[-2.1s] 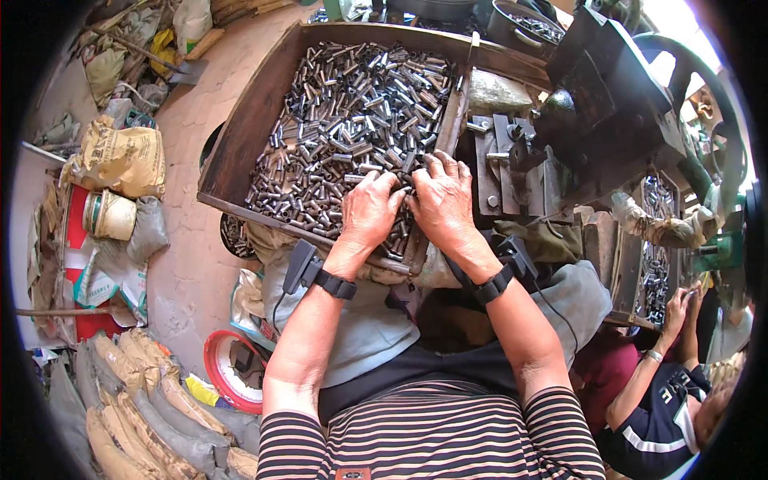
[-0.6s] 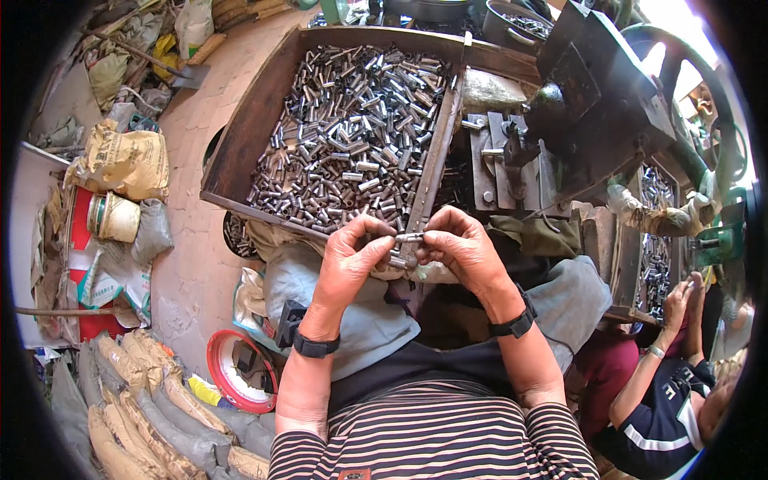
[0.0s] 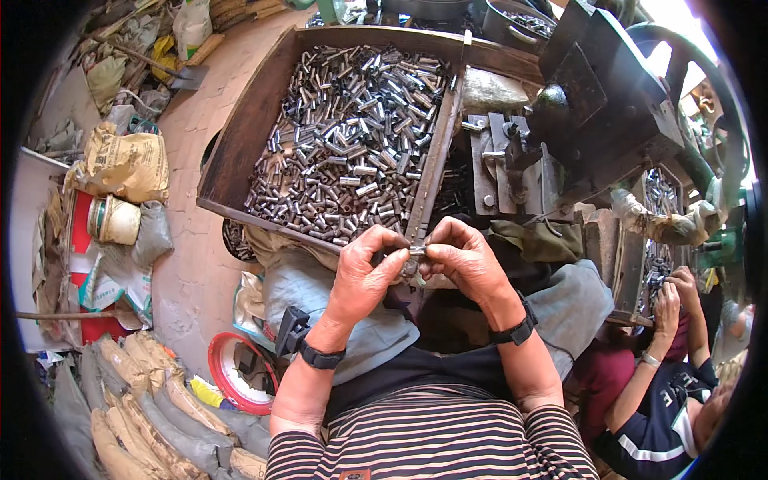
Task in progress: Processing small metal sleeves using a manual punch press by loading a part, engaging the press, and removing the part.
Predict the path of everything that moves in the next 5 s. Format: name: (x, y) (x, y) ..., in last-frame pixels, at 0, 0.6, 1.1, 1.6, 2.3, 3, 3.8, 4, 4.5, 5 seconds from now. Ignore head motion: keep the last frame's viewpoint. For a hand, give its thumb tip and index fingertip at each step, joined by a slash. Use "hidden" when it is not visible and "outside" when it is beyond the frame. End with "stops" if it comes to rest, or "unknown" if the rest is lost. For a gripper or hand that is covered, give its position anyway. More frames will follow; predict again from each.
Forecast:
small metal sleeve: (415, 251) (342, 216) hidden hidden hidden hidden hidden hidden hidden hidden
small metal sleeve: hidden hidden hidden (419, 212) (407, 225) (406, 240) hidden hidden hidden hidden
small metal sleeve: hidden hidden hidden hidden hidden hidden hidden hidden (415, 209) (416, 227)
left hand: (403, 252)/(404, 250) (332, 193)/(342, 189) (392, 200)/(380, 191) (378, 212)/(384, 206) (388, 224)/(391, 217) (384, 225)/(394, 225) (389, 188)/(377, 182) (378, 182)/(369, 176) (378, 212)/(383, 202) (393, 220)/(396, 213)
right hand: (433, 245)/(434, 245) (421, 136)/(431, 128) (412, 132)/(415, 120) (427, 212)/(420, 211) (426, 221)/(425, 222) (418, 224)/(414, 228) (408, 145)/(410, 137) (409, 143)/(410, 140) (427, 203)/(421, 197) (436, 232)/(434, 214)

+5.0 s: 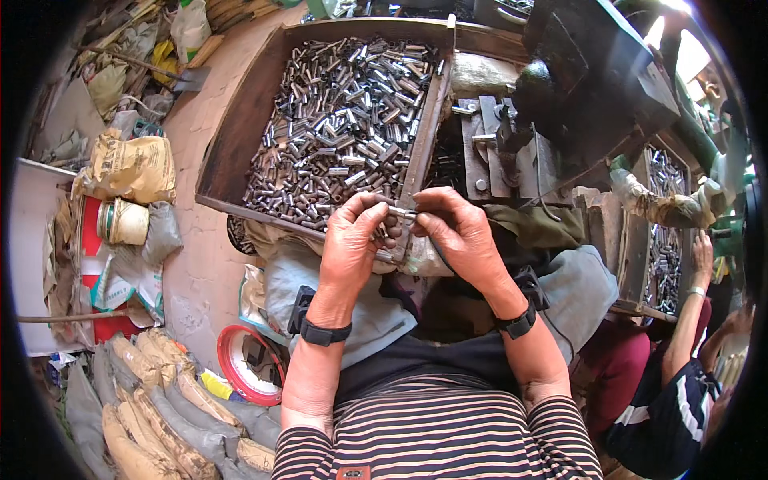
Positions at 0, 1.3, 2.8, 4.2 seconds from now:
small metal sleeve: (403, 212) (453, 219) (464, 231) (480, 242)
left hand: (380, 206)/(383, 199) (434, 213)/(437, 212) (448, 224)/(451, 225) (469, 236)/(475, 233)
right hand: (423, 217)/(421, 198) (475, 218)/(473, 221) (479, 233)/(482, 235) (494, 240)/(492, 244)

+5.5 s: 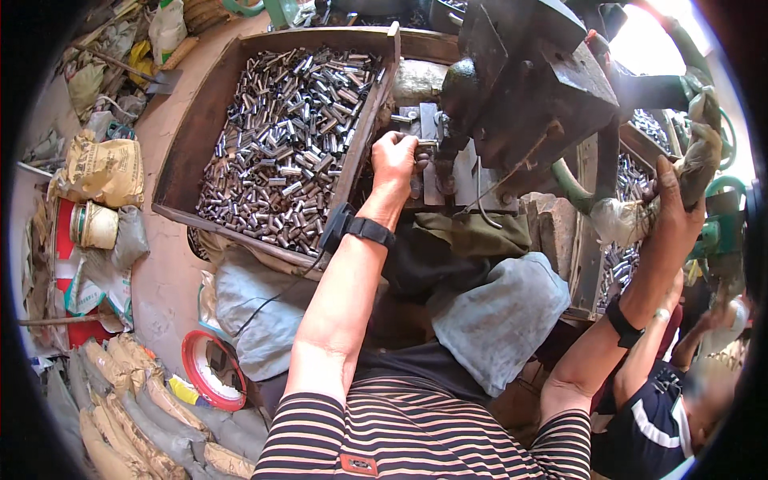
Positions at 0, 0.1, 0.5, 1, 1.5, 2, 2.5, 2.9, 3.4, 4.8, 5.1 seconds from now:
press handwheel with cloth-wrapped grip: (690, 174) (689, 175) (688, 178) (679, 190) (691, 173) (661, 209) (692, 170) (660, 207) (672, 203) (666, 205) (680, 191)
left hand: (416, 139)/(417, 141) (416, 139)/(417, 142) (415, 132)/(415, 136) (429, 134)/(428, 137) (415, 128)/(416, 129) (433, 132)/(424, 134) (415, 131)/(413, 132) (422, 133)/(423, 138) (429, 130)/(423, 132) (432, 133)/(423, 139) (397, 126)/(390, 119)
right hand: (661, 162)/(677, 149) (657, 165)/(672, 151) (654, 166)/(672, 151) (638, 176)/(644, 174) (653, 167)/(654, 165) (618, 186)/(627, 185) (652, 163)/(652, 166) (618, 186)/(623, 183) (626, 184)/(631, 181) (613, 185)/(622, 181) (633, 185)/(637, 178)

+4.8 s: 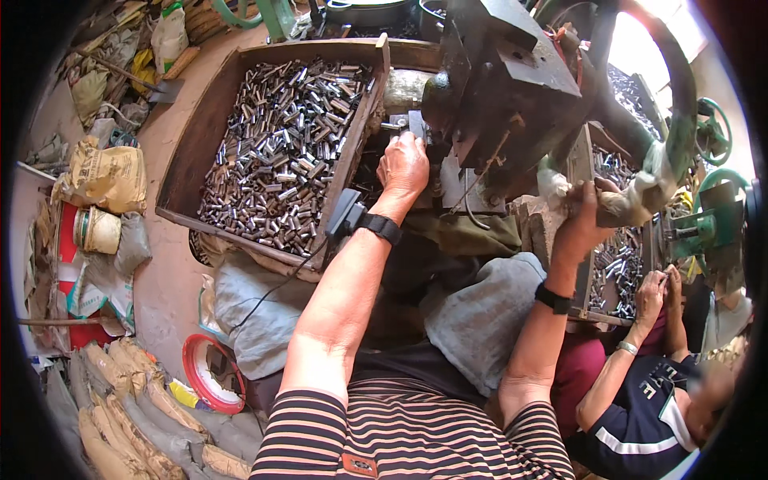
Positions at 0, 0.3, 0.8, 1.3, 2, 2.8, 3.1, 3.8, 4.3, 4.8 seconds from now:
press handwheel with cloth-wrapped grip: (648, 194) (662, 165) (625, 187) outside stops
left hand: (418, 139)/(411, 145) (385, 133)/(378, 127) (389, 126)/(376, 113) (255, 199)/(251, 189) (260, 221)/(251, 205) (255, 226)/(256, 220) (253, 230)/(254, 224) (252, 230)/(253, 226) (251, 231)/(252, 227) (269, 217)/(263, 212)
right hand: (595, 180)/(605, 176) (615, 178)/(620, 171) (589, 186)/(599, 180) (475, 275)/(477, 268) (387, 315)/(392, 311) (365, 333)/(370, 330) (362, 334)/(366, 330) (366, 334)/(369, 329) (372, 332)/(375, 327) (429, 325)/(429, 319)

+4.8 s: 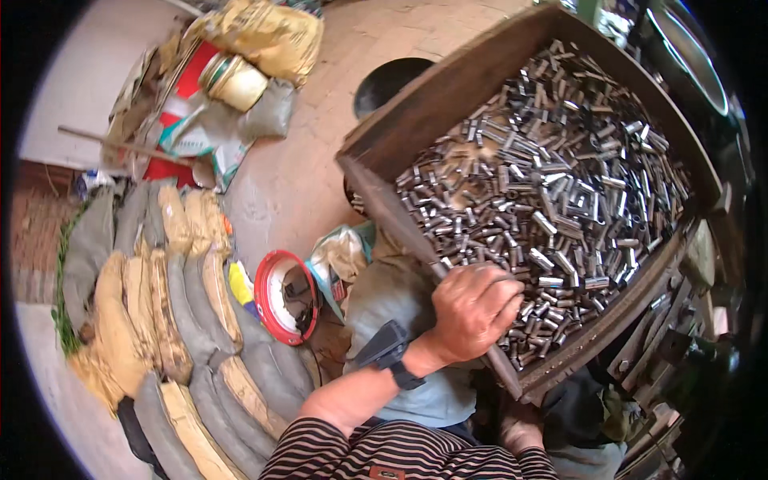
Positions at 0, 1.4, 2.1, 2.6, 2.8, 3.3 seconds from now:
black bucket of metal sleeves: (355, 196) (355, 196) (383, 183) (391, 182) stops
left hand: (516, 296)/(515, 287) (407, 193)/(398, 201) (361, 202)/(363, 204) (376, 212)/(379, 206) (375, 209)/(375, 197) (358, 240)/(357, 237)
right hand: (509, 393)/(513, 386) (492, 421)/(500, 410) (418, 406)/(430, 393) (386, 395)/(402, 381) (396, 386)/(413, 375) (395, 381)/(413, 375)

